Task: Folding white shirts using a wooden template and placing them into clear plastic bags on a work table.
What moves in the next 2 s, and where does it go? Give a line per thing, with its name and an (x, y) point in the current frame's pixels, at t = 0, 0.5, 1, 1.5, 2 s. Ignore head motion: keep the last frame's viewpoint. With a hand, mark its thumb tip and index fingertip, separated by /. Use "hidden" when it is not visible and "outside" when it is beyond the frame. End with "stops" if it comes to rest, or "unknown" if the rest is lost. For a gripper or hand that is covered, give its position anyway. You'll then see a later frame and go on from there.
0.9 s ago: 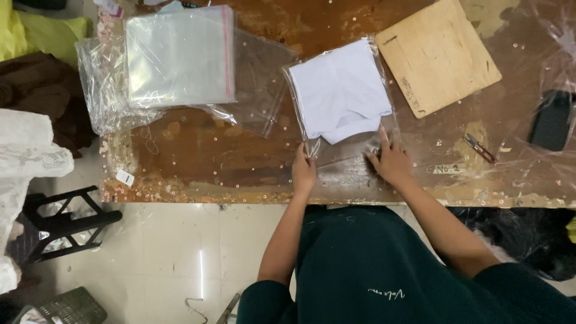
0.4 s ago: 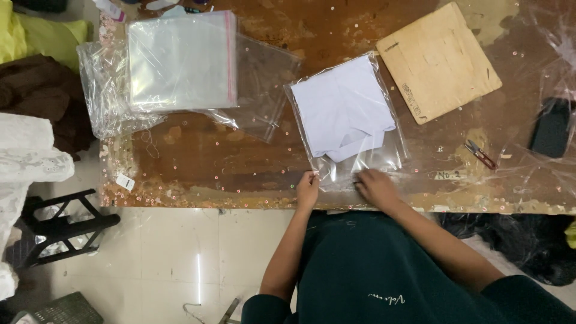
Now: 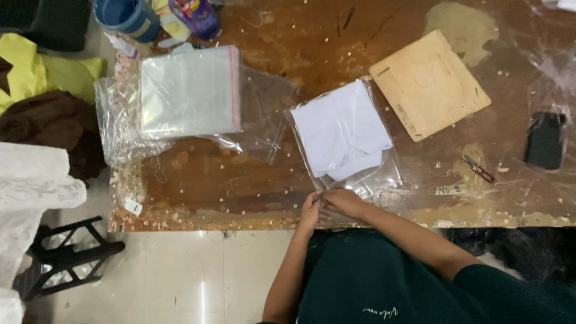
left hand: (320, 200)/(320, 194) (324, 198)/(325, 197) (323, 201)/(329, 201) (306, 197)/(314, 199) (301, 212)/(316, 194)
right hand: (326, 208)/(324, 205) (331, 213)/(330, 209) (332, 216)/(330, 213) (535, 198)/(533, 197) (413, 187)/(409, 179)

